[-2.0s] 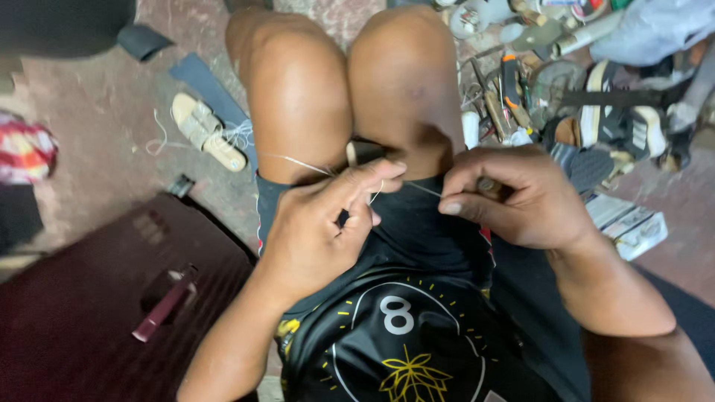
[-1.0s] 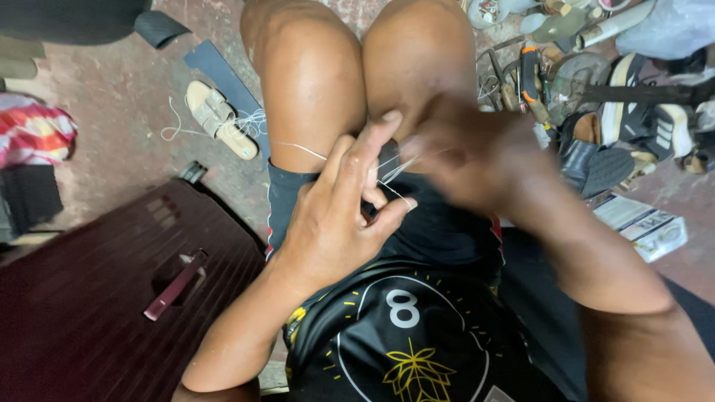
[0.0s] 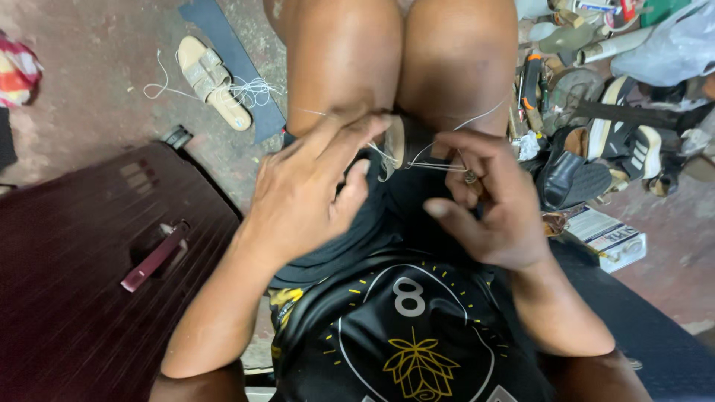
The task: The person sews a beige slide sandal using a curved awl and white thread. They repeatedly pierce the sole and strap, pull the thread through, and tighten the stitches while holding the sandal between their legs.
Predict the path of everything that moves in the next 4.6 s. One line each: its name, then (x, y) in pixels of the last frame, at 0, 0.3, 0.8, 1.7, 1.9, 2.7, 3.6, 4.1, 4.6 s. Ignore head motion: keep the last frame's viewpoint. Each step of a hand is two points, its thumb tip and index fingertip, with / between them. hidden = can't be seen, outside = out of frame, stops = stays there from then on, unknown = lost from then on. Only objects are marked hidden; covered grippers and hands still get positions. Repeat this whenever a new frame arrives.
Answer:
beige slide sandal: (402, 143) (401, 137) (420, 134) (396, 152) (404, 151) (396, 155) (426, 145) (446, 158) (493, 165)
curved awl with yellowish handle: (470, 178) (466, 174) (459, 169) (455, 189) (458, 182) (470, 154) (495, 110) (574, 172) (622, 196)
white thread: (419, 164) (398, 164) (380, 175) (364, 189) (373, 189) (380, 187) (430, 160) (499, 177) (552, 184)
left hand: (365, 163)/(386, 120) (357, 156)/(335, 166) (382, 158)/(356, 144) (378, 183)/(360, 163) (382, 175)/(361, 163) (375, 181)/(360, 172) (409, 174)/(383, 152) (411, 196)/(390, 117) (503, 196)/(503, 122)
right hand: (426, 203)/(444, 137) (388, 166)/(416, 127) (406, 164)/(432, 128) (415, 215)/(455, 117) (428, 241)/(453, 136) (433, 180)/(455, 156) (514, 137)/(508, 153) (597, 140)/(557, 145) (661, 173)/(618, 169)

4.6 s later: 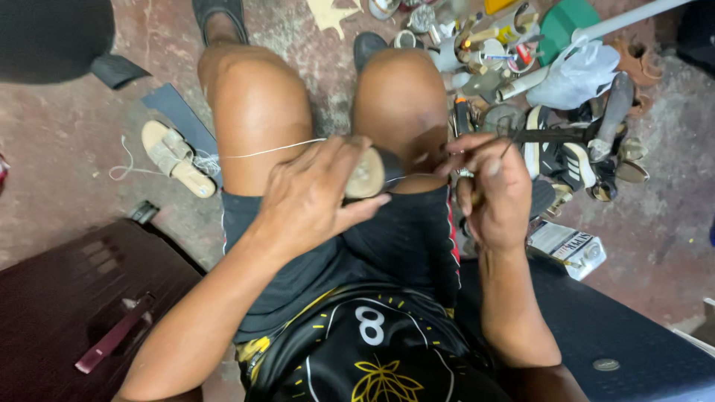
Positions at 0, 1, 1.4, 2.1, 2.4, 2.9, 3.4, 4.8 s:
beige slide sandal: (366, 175) (398, 215) (384, 203) (384, 194) (364, 185) (344, 183) (327, 177) (349, 161)
curved awl with yellowish handle: (478, 184) hidden hidden hidden hidden hidden (401, 216) hidden
white thread: (397, 178) (422, 137) (358, 125) (421, 155) (385, 184) (372, 176) stops
left hand: (383, 199)/(362, 140) (454, 165)/(410, 139) (368, 131)/(356, 101) (418, 202)/(391, 125) (374, 208)/(366, 128) (343, 209)/(353, 139) (328, 206)/(335, 134) (367, 191)/(340, 155)
right hand: (493, 160)/(471, 164) (426, 209)/(393, 160) (424, 195)/(377, 161) (387, 213)/(379, 159) (414, 203)/(410, 200) (509, 174)/(488, 165) (375, 200)/(356, 181) (403, 183)/(383, 168)

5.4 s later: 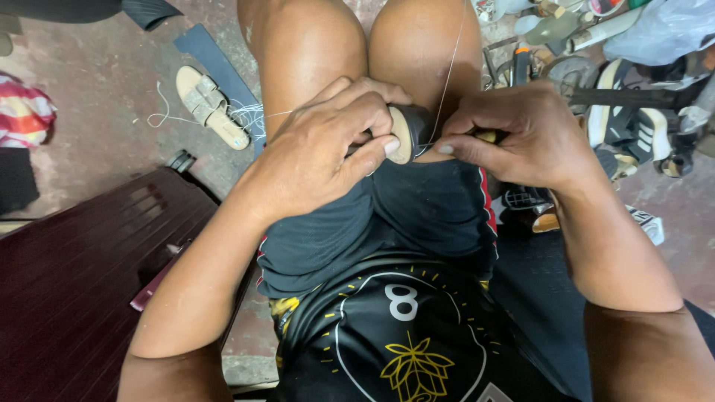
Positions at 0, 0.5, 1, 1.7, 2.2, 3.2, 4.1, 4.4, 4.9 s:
beige slide sandal: (402, 134) (409, 131) (404, 134) (403, 135) (400, 135) (391, 126) (424, 113) stops
curved awl with yellowish handle: (478, 137) (470, 132) (470, 138) (463, 149) (448, 149) (493, 128) (515, 103) (509, 110) (521, 113)
white thread: (430, 138) (430, 138) (430, 138) (430, 138) (430, 138) (397, 136) (352, 123) (442, 109) (446, 108)
left hand: (384, 150)/(374, 135) (390, 144)/(399, 134) (381, 140)/(403, 130) (388, 137)/(392, 134) (394, 137)/(390, 135) (343, 137)/(355, 128) (451, 146)/(423, 88) (454, 151)/(420, 88) (453, 145)/(420, 78)
right hand: (444, 146)/(451, 139) (433, 145)/(452, 136) (429, 150)/(448, 137) (425, 155)/(443, 144) (416, 157)/(431, 145) (460, 131)/(473, 131) (480, 118)/(505, 105) (474, 126)/(500, 111) (471, 129)/(522, 105)

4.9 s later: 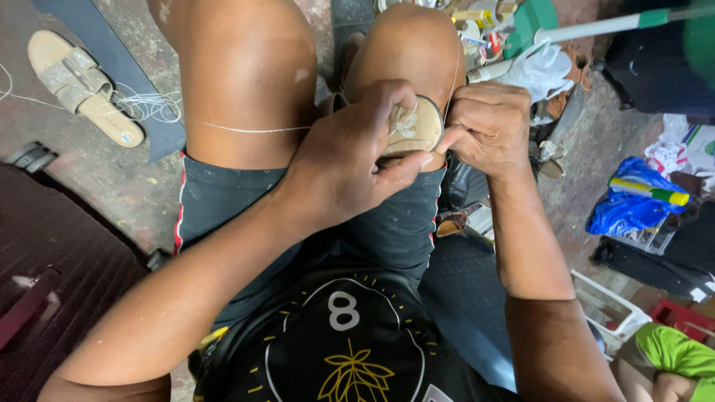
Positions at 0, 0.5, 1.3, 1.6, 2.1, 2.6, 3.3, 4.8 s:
beige slide sandal: (402, 125) (399, 128) (401, 127) (398, 130) (397, 136) (394, 140) (389, 146) (396, 147)
curved awl with yellowish handle: (471, 138) (480, 142) (484, 158) (485, 156) (482, 148) (471, 153) (462, 156) (461, 155)
white thread: (404, 125) (400, 129) (394, 121) (392, 124) (396, 123) (423, 148) (387, 136) (423, 152)
left hand: (424, 162)/(404, 95) (424, 161)/(401, 94) (413, 160)/(392, 99) (414, 164)/(397, 90) (400, 146)/(387, 115) (392, 152)/(366, 156) (384, 159)/(365, 162) (394, 154)/(367, 158)
right hand: (429, 148)/(466, 131) (487, 111)/(464, 119) (456, 144)/(443, 133) (454, 146)/(442, 131) (453, 141)/(446, 134) (444, 151)/(440, 144) (435, 153)/(435, 147) (439, 155)/(439, 151)

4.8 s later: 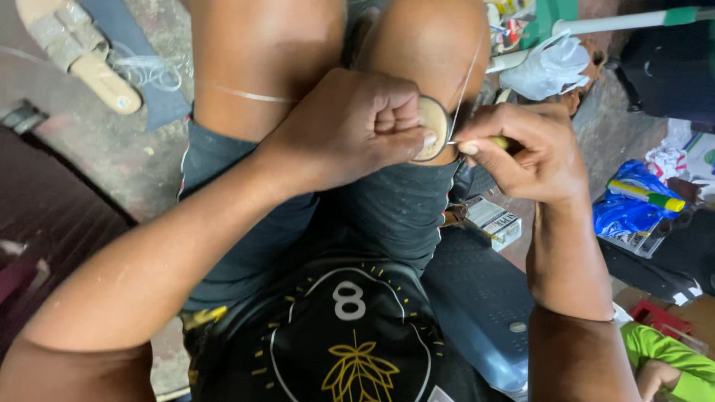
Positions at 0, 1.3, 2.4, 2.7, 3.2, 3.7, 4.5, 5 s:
beige slide sandal: (427, 127) (391, 96) (374, 115) stops
curved awl with yellowish handle: (492, 143) (473, 124) (412, 135) (411, 129) (429, 126) (420, 158) (418, 106) (537, 153)
white thread: (450, 136) (392, 135) (392, 135) (402, 128) (395, 134) (398, 142) (405, 130) (486, 162)
left hand: (422, 136)/(391, 139) (345, 158)/(325, 143) (373, 138)/(361, 131) (371, 132)/(358, 122) (368, 131)/(359, 118) (383, 179)/(388, 132) (385, 144)/(391, 116) (450, 164)/(473, 114)
right hand: (466, 141)/(466, 137) (439, 130)/(446, 126) (430, 146)/(440, 138) (391, 137)/(438, 131) (400, 144)/(451, 124) (417, 151)/(459, 146) (407, 146)/(422, 120) (516, 177)/(523, 166)

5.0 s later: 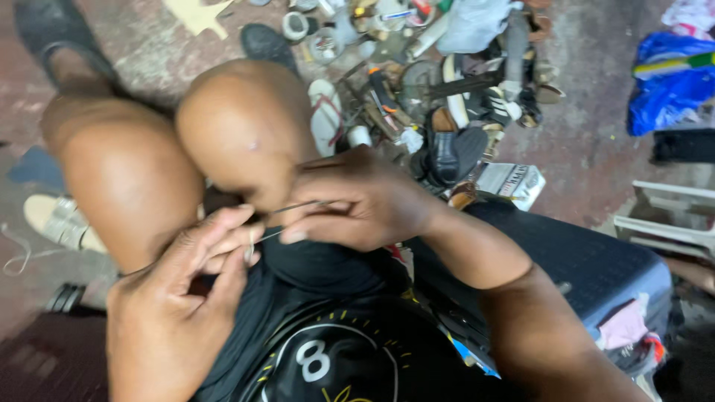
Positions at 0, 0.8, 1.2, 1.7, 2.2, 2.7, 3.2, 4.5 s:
beige slide sandal: (223, 205) (223, 205) (223, 205) (232, 218) (244, 199) (255, 193) (237, 208) (243, 206)
curved awl with yellowish handle: (307, 205) (273, 206) (258, 207) (256, 222) (254, 238) (262, 230) (269, 247) (242, 235)
white thread: (264, 238) (242, 230) (220, 247) (213, 250) (205, 251) (167, 238) (209, 248) (194, 250)
left hand: (242, 251)/(232, 207) (252, 263)/(174, 177) (237, 265)/(141, 178) (165, 293)/(145, 276) (151, 278)/(131, 264) (71, 240)/(42, 271) (178, 274)/(153, 273) (189, 262)/(150, 261)
right hand: (295, 237)/(299, 223) (427, 37)/(444, 9) (284, 226)/(263, 197) (217, 289)/(205, 231) (216, 249)/(210, 220) (224, 240)/(226, 211) (260, 288)/(221, 185) (239, 216)/(261, 219)

